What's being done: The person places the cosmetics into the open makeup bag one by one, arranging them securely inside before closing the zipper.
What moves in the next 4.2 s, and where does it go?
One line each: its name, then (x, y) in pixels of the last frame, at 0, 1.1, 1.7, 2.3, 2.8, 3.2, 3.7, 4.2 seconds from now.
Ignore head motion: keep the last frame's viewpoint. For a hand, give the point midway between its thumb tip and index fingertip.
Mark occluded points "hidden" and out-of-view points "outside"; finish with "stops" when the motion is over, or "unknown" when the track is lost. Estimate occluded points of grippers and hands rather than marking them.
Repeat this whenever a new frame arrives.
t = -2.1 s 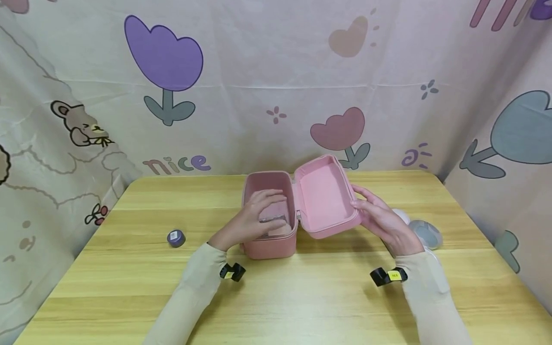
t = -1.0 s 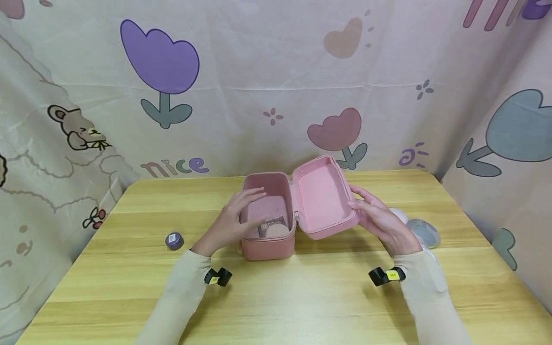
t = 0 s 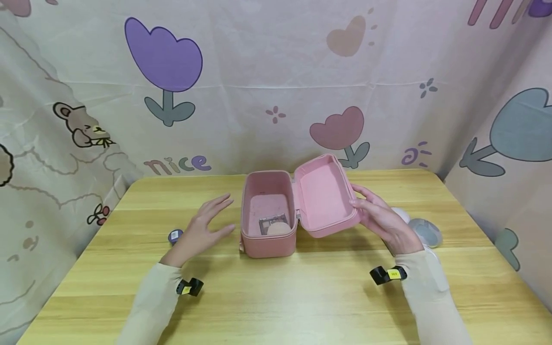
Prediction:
small purple cosmetic jar: (176, 237) (176, 237) (176, 237) (177, 238) (178, 237) (176, 237) (179, 229) (184, 224)
left hand: (226, 214) (172, 215) (169, 224) (168, 230) (170, 232) (170, 231) (170, 224) (175, 220)

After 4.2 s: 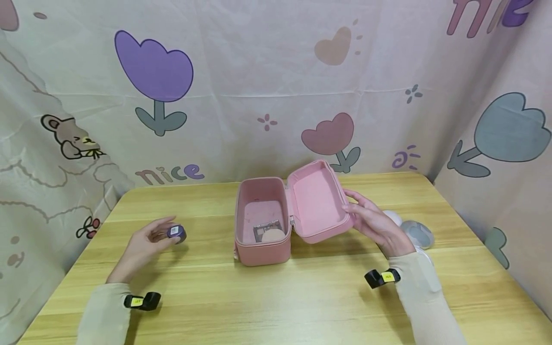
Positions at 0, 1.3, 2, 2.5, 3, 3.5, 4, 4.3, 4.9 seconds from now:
small purple cosmetic jar: (177, 233) (214, 231) (228, 228) (247, 222) (259, 223) (270, 227) (274, 228) (274, 227) (274, 239)
left hand: (168, 229) (206, 229) (221, 227) (242, 221) (256, 222) (267, 226) (273, 227) (272, 228) (269, 211)

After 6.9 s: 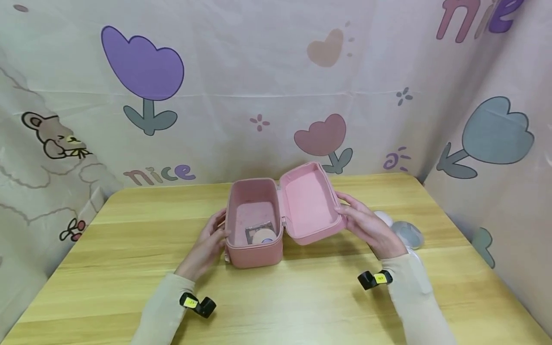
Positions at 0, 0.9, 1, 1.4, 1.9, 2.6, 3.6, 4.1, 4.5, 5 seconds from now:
round silver mirrored compact: (407, 235) (407, 235) (407, 235) (407, 235) (406, 234) (404, 233) (405, 212) (397, 212) (399, 214) (394, 217)
right hand: (329, 201) (380, 210) (388, 213) (408, 221) (399, 233) (401, 232) (399, 209) (394, 208) (397, 209) (390, 215)

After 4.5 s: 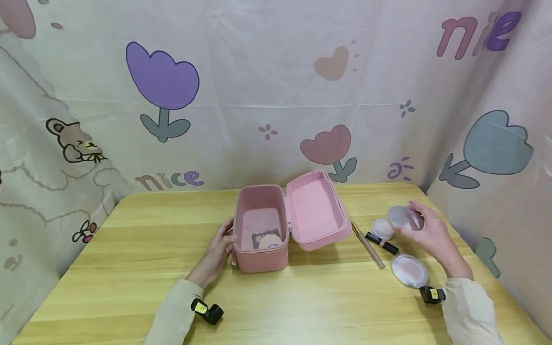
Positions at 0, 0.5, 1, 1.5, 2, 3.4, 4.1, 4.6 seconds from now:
round silver mirrored compact: (404, 219) (399, 222) (390, 217) (368, 207) (333, 201) (297, 171) (274, 171) (262, 178)
right hand: (401, 216) (394, 221) (386, 215) (363, 203) (327, 200) (293, 170) (269, 170) (256, 181)

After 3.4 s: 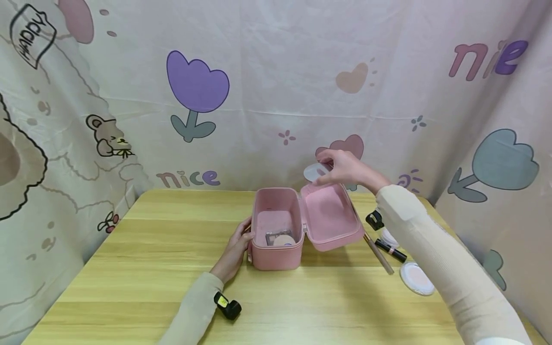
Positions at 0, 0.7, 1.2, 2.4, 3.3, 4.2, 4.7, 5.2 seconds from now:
round silver mirrored compact: (317, 174) (294, 173) (281, 179) (281, 221) stops
right hand: (312, 173) (289, 172) (275, 182) (273, 201) (312, 177) (369, 213) (373, 221) (395, 250)

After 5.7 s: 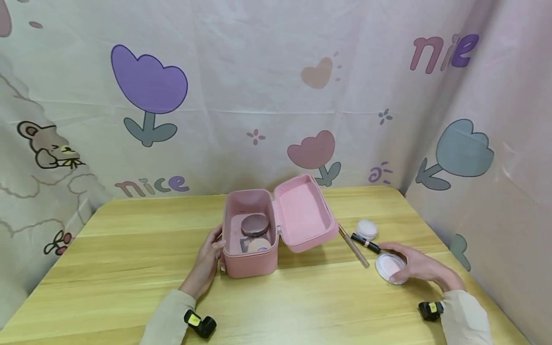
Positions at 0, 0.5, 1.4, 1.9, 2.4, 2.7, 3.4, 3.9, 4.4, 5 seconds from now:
white compact with pink powder: (392, 267) (396, 258) (394, 250) (395, 244) (396, 241) (393, 240) (385, 238) (373, 242) (368, 248) (357, 257)
right hand: (382, 266) (384, 258) (387, 250) (388, 245) (390, 242) (386, 241) (378, 238) (367, 246) (360, 253) (348, 265)

